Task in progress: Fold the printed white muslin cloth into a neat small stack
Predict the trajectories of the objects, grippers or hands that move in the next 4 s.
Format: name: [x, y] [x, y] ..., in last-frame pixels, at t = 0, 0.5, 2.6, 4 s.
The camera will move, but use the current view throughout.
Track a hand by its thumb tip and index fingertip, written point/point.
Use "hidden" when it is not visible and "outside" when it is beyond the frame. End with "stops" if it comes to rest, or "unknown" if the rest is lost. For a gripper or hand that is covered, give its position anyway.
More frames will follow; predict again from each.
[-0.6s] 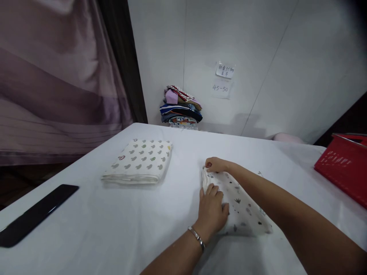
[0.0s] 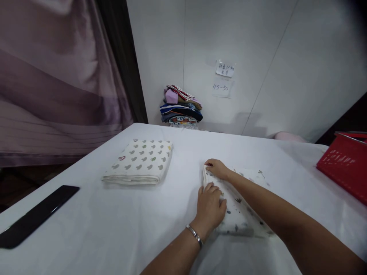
folded white muslin cloth with small colorful prints: [239, 198] [238, 196] [239, 197] [267, 202]
left hand: [224, 201]/[225, 198] [223, 200]/[224, 194] [218, 171]/[209, 163] [219, 192]/[216, 182]
right hand: [207, 168]/[204, 165] [213, 169]/[213, 163] unknown

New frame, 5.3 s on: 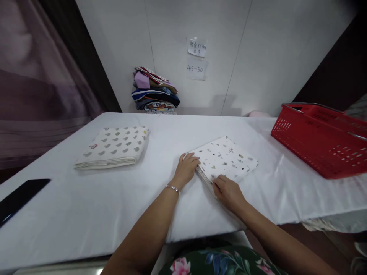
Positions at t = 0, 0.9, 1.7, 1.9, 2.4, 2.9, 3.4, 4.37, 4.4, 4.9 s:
left hand: [194, 164]/[201, 164] [192, 162]/[196, 160] [193, 157]/[191, 155] [200, 166]/[195, 162] [198, 165]/[195, 168] [197, 165]/[195, 168] [197, 166]/[197, 165] [197, 162]/[196, 169] [197, 162]/[196, 169] [196, 160]/[199, 164]
right hand: [215, 184]/[213, 187] [214, 194]/[210, 189] [246, 155]/[252, 149] [246, 150]/[250, 144] [210, 148]/[210, 145] [216, 140]/[210, 137] [214, 139]/[210, 140] [211, 143]/[206, 143] [211, 143]/[206, 143] [213, 145]/[208, 144]

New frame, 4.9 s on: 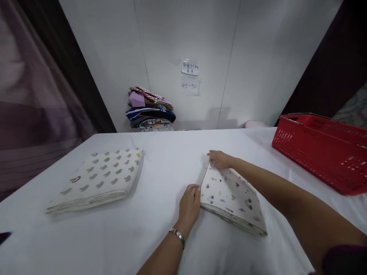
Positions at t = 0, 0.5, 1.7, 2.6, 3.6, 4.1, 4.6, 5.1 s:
folded white muslin cloth with small colorful prints: [229, 191] [229, 191] [231, 191] [230, 191] [229, 190] [230, 189] [231, 187] [230, 177]
left hand: [199, 188]/[203, 191] [199, 191]/[202, 196] [202, 192]/[205, 191] [200, 192]/[200, 196] [199, 192]/[202, 189] [200, 191]/[202, 189] [201, 191]/[200, 186] [223, 211]/[221, 195]

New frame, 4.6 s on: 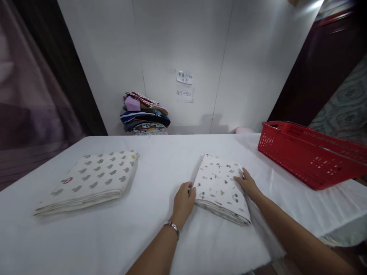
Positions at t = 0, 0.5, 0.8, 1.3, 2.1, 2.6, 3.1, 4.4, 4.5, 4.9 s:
folded white muslin cloth with small colorful prints: [221, 186] [220, 177] [218, 176] [218, 177] [224, 178] [229, 176] [231, 181] [195, 183] stops
left hand: [194, 189]/[193, 185] [213, 205]/[212, 191] [210, 204]/[209, 191] [205, 195]/[204, 189] [215, 188]/[214, 184] [203, 181]/[202, 174] [206, 168]/[203, 163] [172, 166]/[165, 164] [171, 165]/[165, 162] [171, 163]/[165, 161]
right hand: [236, 176]/[242, 167] [229, 164]/[228, 155] [216, 174]/[214, 167] [228, 182]/[226, 172] [234, 180]/[233, 172] [234, 207]/[221, 188] [245, 221]/[225, 201] [210, 163]/[213, 159] [209, 162]/[212, 157] [208, 161]/[210, 158]

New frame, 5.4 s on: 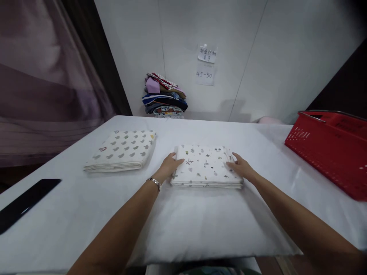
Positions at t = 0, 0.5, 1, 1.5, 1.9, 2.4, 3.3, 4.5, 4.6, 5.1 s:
left hand: [185, 159]/[177, 153] [185, 161]/[176, 153] [183, 166]/[178, 155] [183, 168]/[178, 159] [201, 181]/[202, 178] [200, 180]/[201, 180] [200, 179]/[200, 181] [201, 183]/[203, 182] [202, 183]/[204, 180] [204, 185]/[204, 182]
right hand: [227, 162]/[233, 153] [230, 167]/[234, 156] [232, 174]/[235, 161] [235, 173]/[238, 163] [224, 181]/[219, 179] [222, 181]/[217, 180] [224, 181]/[219, 181] [225, 184]/[218, 181] stops

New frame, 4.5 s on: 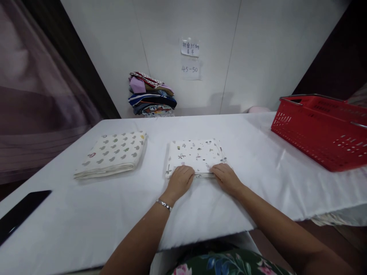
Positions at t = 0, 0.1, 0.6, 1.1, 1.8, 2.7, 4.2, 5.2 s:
left hand: [193, 175]/[195, 174] [194, 175]/[196, 172] [196, 177]/[196, 174] [195, 175]/[196, 174] [194, 174]/[195, 174] [194, 175]/[197, 172] [186, 176]/[194, 170] [214, 170]/[221, 166]
right hand: [215, 173]/[209, 171] [215, 173]/[209, 171] [215, 175]/[210, 172] [216, 174]/[211, 171] [214, 173]/[210, 171] [214, 175]/[211, 171] [225, 174]/[217, 169] [230, 174]/[231, 173]

